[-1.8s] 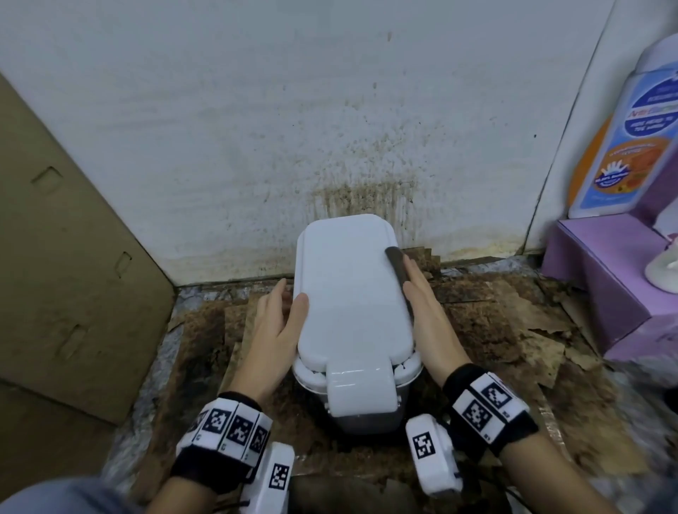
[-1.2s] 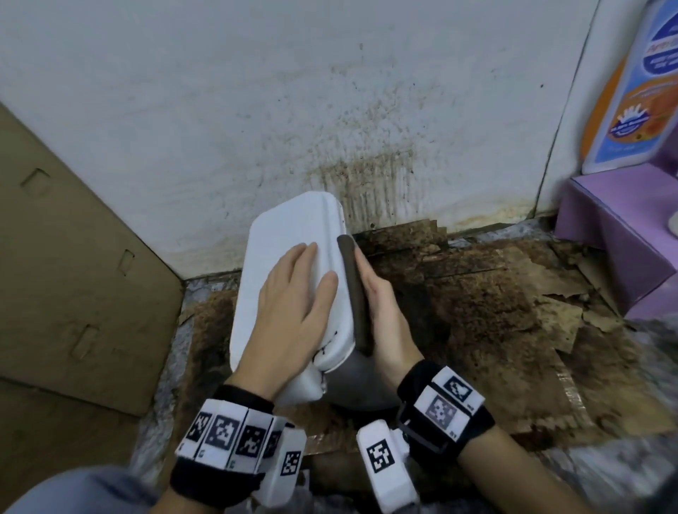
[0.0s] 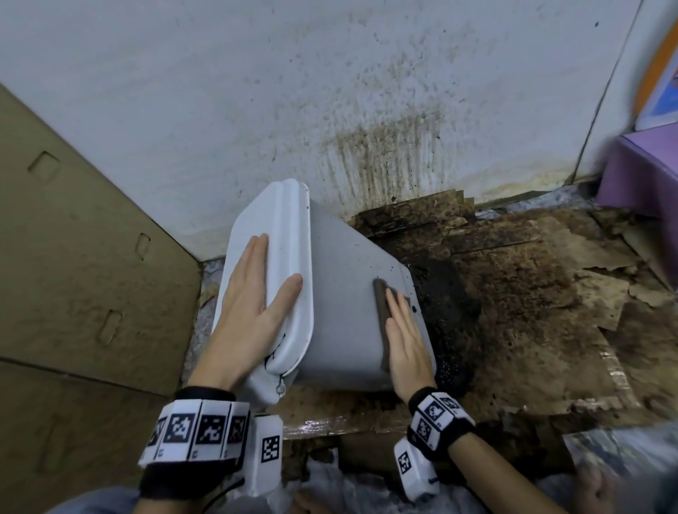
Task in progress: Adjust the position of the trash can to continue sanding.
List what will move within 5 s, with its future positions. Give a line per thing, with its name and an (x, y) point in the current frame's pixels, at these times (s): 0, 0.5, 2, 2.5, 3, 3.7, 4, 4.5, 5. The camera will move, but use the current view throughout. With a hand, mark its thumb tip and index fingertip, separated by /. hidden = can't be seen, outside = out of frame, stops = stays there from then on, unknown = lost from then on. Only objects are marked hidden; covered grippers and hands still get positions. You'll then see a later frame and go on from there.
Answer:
dark folded sandpaper: (383, 318) (376, 313) (329, 305) (394, 328) (321, 295) (330, 248) (388, 280) (347, 268) (378, 276)
right hand: (393, 318)/(389, 291) (384, 317)/(383, 284) (341, 313)/(335, 273) (403, 332)/(401, 305) (324, 291)/(321, 254) (330, 249)/(335, 222) (385, 281)/(392, 262) (347, 269)/(353, 245) (374, 279)/(381, 256)

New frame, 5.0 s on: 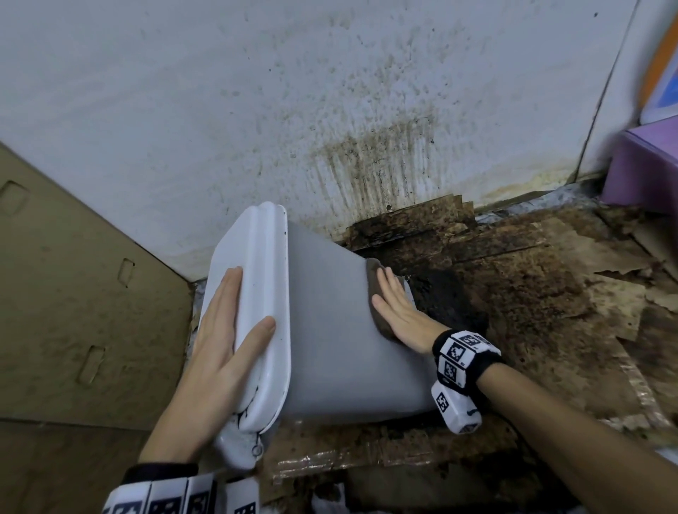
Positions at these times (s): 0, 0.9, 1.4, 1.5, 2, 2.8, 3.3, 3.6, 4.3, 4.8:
grey trash can with white lid: (304, 329) (307, 329) (299, 337) (299, 338) (306, 336) (310, 337) (303, 335) (301, 337) (288, 341) (290, 339)
dark folded sandpaper: (377, 297) (311, 311) (396, 342) (395, 342) (306, 345) (372, 349) (324, 338) (331, 329) (293, 234) (298, 293)
left hand: (269, 323)/(239, 263) (276, 319)/(243, 260) (265, 322)/(235, 264) (264, 322)/(235, 264) (270, 319)/(239, 264) (281, 315)/(248, 258) (270, 304)/(244, 257) (257, 302)/(243, 259) (263, 307)/(245, 262) (267, 308)/(250, 263)
right hand: (373, 301)/(378, 274) (306, 322)/(307, 277) (397, 350)/(399, 319) (396, 349)/(400, 321) (314, 361)/(302, 309) (374, 352)/(374, 318) (327, 358)/(325, 315) (341, 333)/(330, 302) (283, 234)/(299, 203) (295, 308)/(297, 263)

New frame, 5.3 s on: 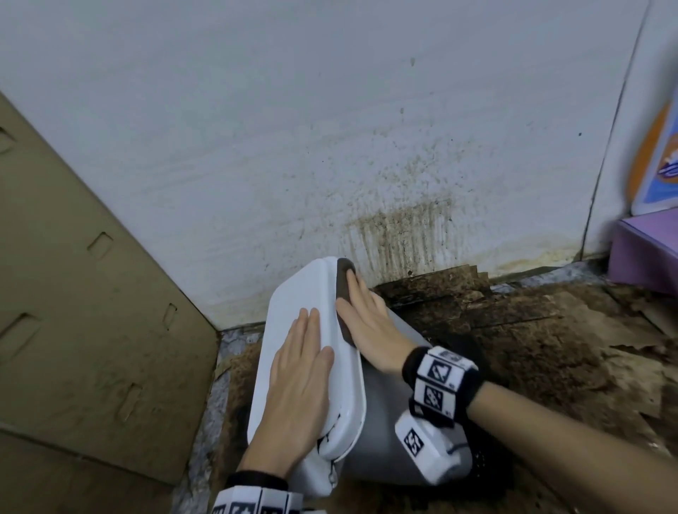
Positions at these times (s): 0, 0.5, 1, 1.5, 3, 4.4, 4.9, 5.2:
grey trash can with white lid: (344, 378) (346, 374) (349, 377) (351, 378) (353, 379) (349, 378) (370, 374) (402, 369)
dark folded sandpaper: (344, 294) (346, 338) (340, 292) (367, 377) (427, 408) (388, 357) (415, 322) (458, 323)
left hand: (325, 345)/(316, 310) (326, 347)/(323, 306) (329, 347)/(318, 307) (319, 352)/(309, 311) (308, 350)/(303, 310) (323, 343)/(313, 303) (381, 322)/(371, 288) (334, 325)/(338, 300)
right hand: (336, 306)/(336, 291) (341, 354)/(344, 306) (338, 307)/(340, 276) (371, 405)/(364, 359) (432, 423)/(431, 391) (398, 359)/(384, 339) (395, 330)/(406, 292) (424, 331)/(447, 285)

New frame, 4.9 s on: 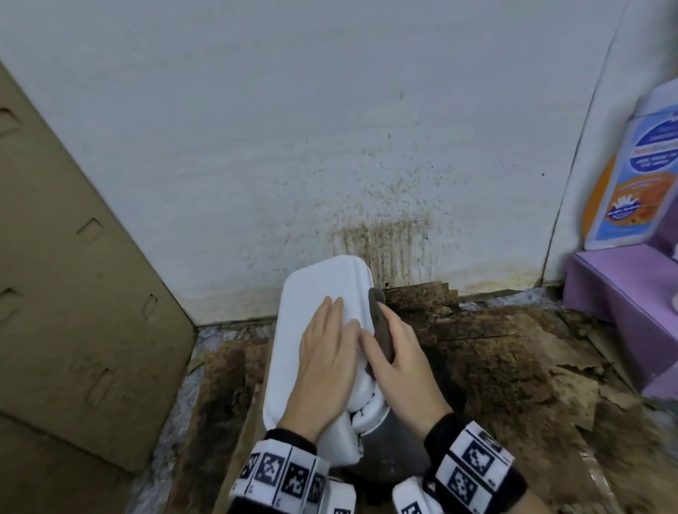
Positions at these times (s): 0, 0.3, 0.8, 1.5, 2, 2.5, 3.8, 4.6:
grey trash can with white lid: (337, 366) (366, 363) (383, 361) (389, 351) (382, 351) (378, 350) (370, 358) (391, 364)
dark folded sandpaper: (380, 323) (417, 327) (439, 332) (448, 347) (440, 284) (433, 262) (452, 283) (500, 326)
left hand: (350, 321)/(345, 291) (309, 320)/(314, 298) (361, 339)/(339, 337) (367, 334)/(360, 307) (343, 334)/(325, 332) (350, 356)/(329, 350) (302, 344)/(280, 350) (310, 312)/(302, 309)
right hand: (361, 328)/(376, 297) (387, 331)/(412, 294) (399, 344)/(432, 301) (403, 351)/(456, 314) (412, 287)/(446, 261) (406, 269)/(423, 242) (432, 272)/(436, 270) (482, 317)/(497, 311)

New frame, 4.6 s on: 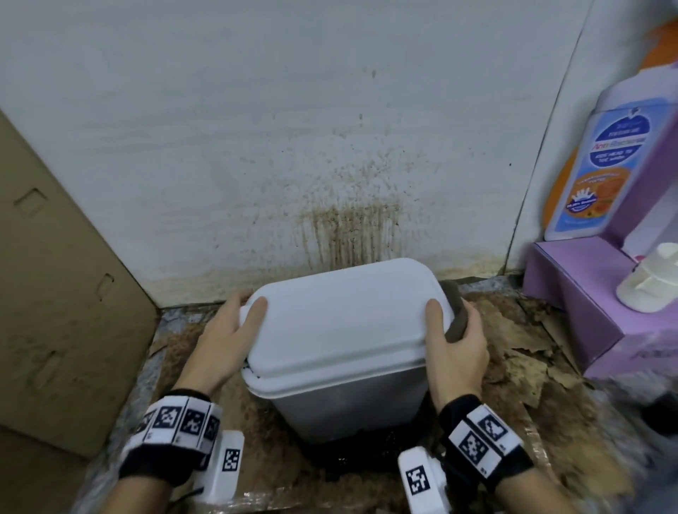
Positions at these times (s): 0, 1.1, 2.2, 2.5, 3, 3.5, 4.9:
grey trash can with white lid: (347, 347) (344, 341) (283, 335) (277, 330) stops
dark folded sandpaper: (454, 309) (447, 296) (371, 284) (320, 301) (311, 306) (314, 311) (360, 337)
left hand: (265, 294)/(260, 290) (258, 300)/(247, 305) (309, 292)/(297, 251) (293, 291)/(285, 250) (283, 293)/(275, 250) (288, 296)/(278, 255) (282, 293)/(277, 249)
right hand: (437, 301)/(453, 295) (438, 293)/(448, 281) (381, 278)/(378, 258) (327, 293)/(331, 263) (314, 307)/(318, 266) (314, 313)/(324, 275) (366, 337)/(368, 311)

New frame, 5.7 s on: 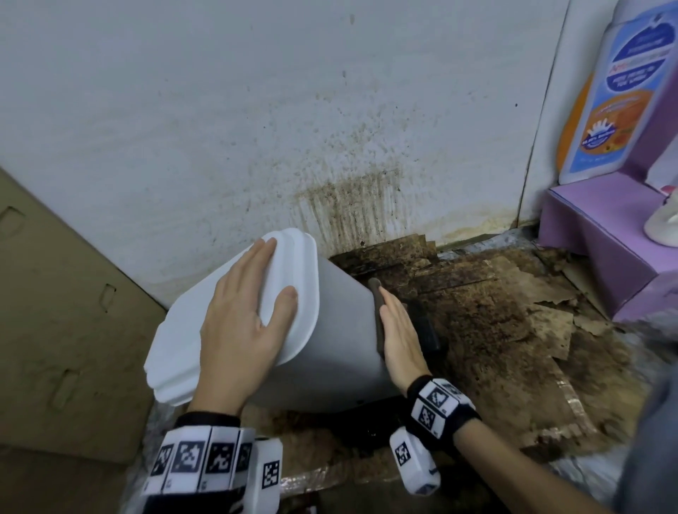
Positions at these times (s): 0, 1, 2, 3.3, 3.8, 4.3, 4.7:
dark folded sandpaper: (378, 314) (374, 307) (371, 313) (323, 304) (378, 322) (329, 306) (348, 294)
right hand: (384, 307)/(379, 285) (380, 304)/(379, 278) (377, 310)/(376, 282) (337, 303)/(333, 263) (378, 330)/(384, 299) (324, 318)/(335, 272) (354, 297)/(347, 269)

